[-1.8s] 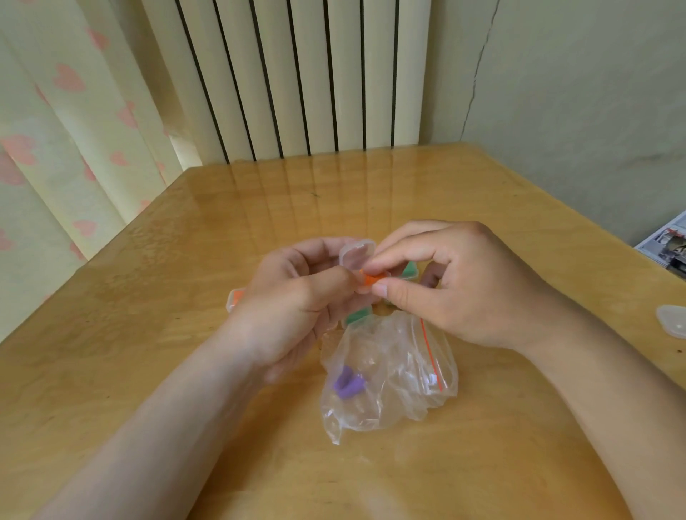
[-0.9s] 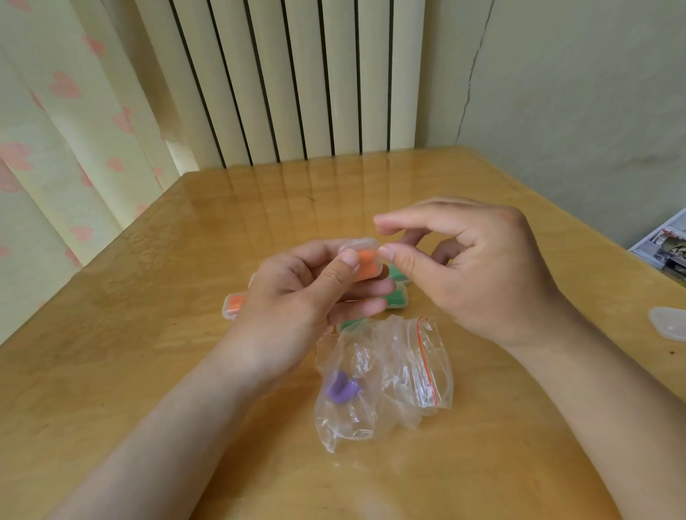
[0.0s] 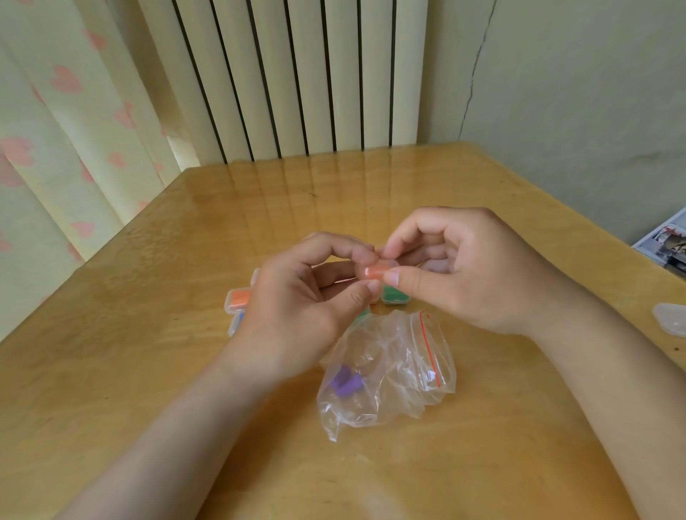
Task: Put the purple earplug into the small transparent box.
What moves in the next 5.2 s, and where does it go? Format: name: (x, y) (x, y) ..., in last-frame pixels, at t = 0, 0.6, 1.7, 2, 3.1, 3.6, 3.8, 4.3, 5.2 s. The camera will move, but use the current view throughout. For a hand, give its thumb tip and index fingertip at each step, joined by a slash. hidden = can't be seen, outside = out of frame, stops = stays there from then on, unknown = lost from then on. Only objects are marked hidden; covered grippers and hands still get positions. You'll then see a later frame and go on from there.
small clear box with orange earplugs: (377, 271) (393, 311) (374, 314) stops
small transparent hinged box: (672, 318) (672, 318) (672, 318) (672, 318) hidden (438, 262) (370, 247) (343, 255) (344, 260)
left hand: (380, 285)/(373, 263) (292, 275)/(321, 267) (297, 277)/(322, 271) (315, 276)/(333, 275) (497, 310)/(509, 299) (419, 251)/(406, 256) (365, 233)/(358, 239) (349, 266)/(344, 257) (313, 229)/(314, 217)
right hand: (379, 277)/(386, 262) (390, 322)/(390, 308) (389, 322)/(378, 317) (413, 285)/(384, 295) (675, 330)/(662, 329) (409, 284)/(415, 247) (356, 262)/(360, 236) (359, 263)/(352, 241) (352, 288)/(339, 231)

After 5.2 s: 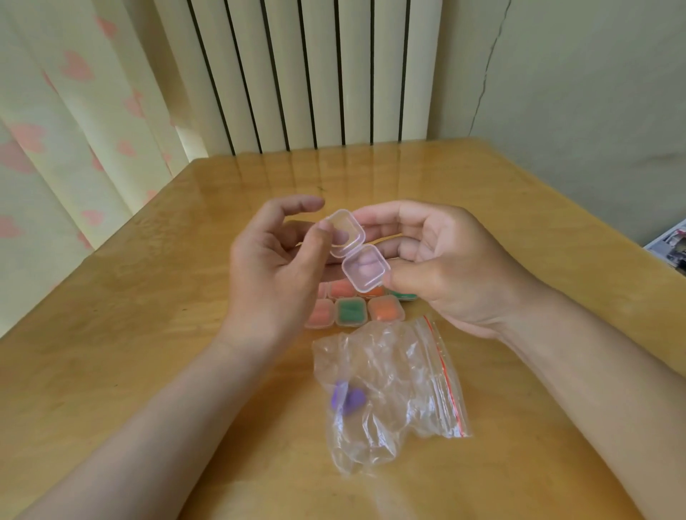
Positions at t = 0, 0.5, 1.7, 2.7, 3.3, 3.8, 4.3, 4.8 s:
small transparent hinged box: (357, 255) (361, 306) (358, 295) (373, 293) (370, 287) (362, 286) (353, 279) (354, 278)
purple earplug: (355, 400) (355, 400) hidden (378, 287) (375, 287) (371, 287) (361, 277) (360, 278)
purple earplug: (339, 396) (339, 396) (339, 396) (339, 396) (339, 396) (339, 396) (339, 396) (352, 365)
clear plastic zip bag: (390, 389) (395, 395) (358, 390) (395, 368) (395, 368) (372, 388) (357, 392) (364, 388)
left hand: (324, 223)/(325, 212) (352, 265)/(362, 269) (341, 258)/(353, 261) (353, 274)/(374, 232) (363, 280)/(368, 236) (357, 281)/(363, 237) (349, 275)/(355, 232) (349, 274)/(356, 235)
right hand: (363, 284)/(351, 226) (451, 381)/(452, 376) (382, 368)/(394, 369) (384, 292)/(394, 291) (386, 288)/(391, 292) (385, 367)/(388, 390) (356, 368)/(371, 382) (372, 357)/(363, 352)

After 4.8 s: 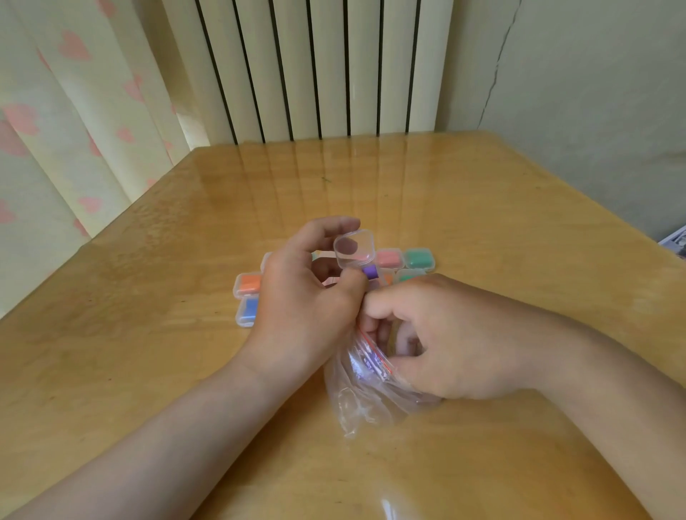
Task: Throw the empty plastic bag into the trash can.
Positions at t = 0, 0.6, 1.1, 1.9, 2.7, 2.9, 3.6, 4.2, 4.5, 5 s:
small transparent hinged box: (363, 271) (370, 278) (376, 277) (376, 265) (387, 247) (391, 249) (432, 289) (428, 305) stops
purple earplug: (369, 271) (377, 276) (376, 277) (379, 261) (387, 243) (391, 244) (431, 285) (427, 302) stops
purple earplug: (361, 365) (402, 280) (389, 280) (378, 275) (387, 251) (391, 252) (433, 293) (429, 309) stops
clear plastic zip bag: (372, 388) (386, 373) (386, 373) (386, 373) (386, 373) (386, 373) (386, 373) (386, 373) (386, 373) (394, 366)
left hand: (357, 268)/(365, 225) (364, 273)/(368, 224) (378, 278)/(365, 249) (364, 261)/(368, 243) (376, 257)/(382, 233) (377, 257)/(387, 239) (366, 258)/(372, 232) (354, 264)/(373, 243) (356, 267)/(378, 250) (358, 253)/(373, 242)
right hand: (380, 356)/(372, 350) (411, 284)/(403, 276) (403, 274)/(362, 270) (398, 266)/(395, 253) (392, 256)/(374, 228) (398, 261)/(378, 235) (432, 304)/(417, 278) (423, 327)/(423, 298) (449, 286)/(427, 285) (402, 313)/(398, 314)

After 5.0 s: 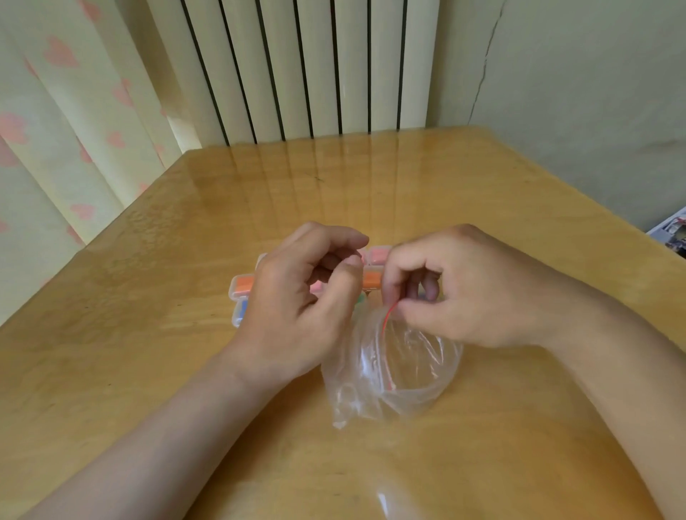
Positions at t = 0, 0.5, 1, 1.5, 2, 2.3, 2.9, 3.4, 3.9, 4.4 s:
clear plastic zip bag: (388, 361) (391, 231) (389, 231) (641, 148) outside outside outside outside outside outside
green trash can lid: hidden hidden hidden hidden (671, 414) (671, 414) (671, 414) (654, 399) (645, 401) outside
left hand: (350, 252)/(364, 241) (332, 222)/(337, 247) (324, 220)/(320, 244) (491, 155)/(500, 191) outside outside outside outside outside outside
right hand: (395, 309)/(391, 311) (412, 259)/(420, 250) (407, 198)/(393, 199) outside outside outside outside (586, 400)/(608, 385) (599, 400)/(601, 393) (664, 372)/(666, 377)

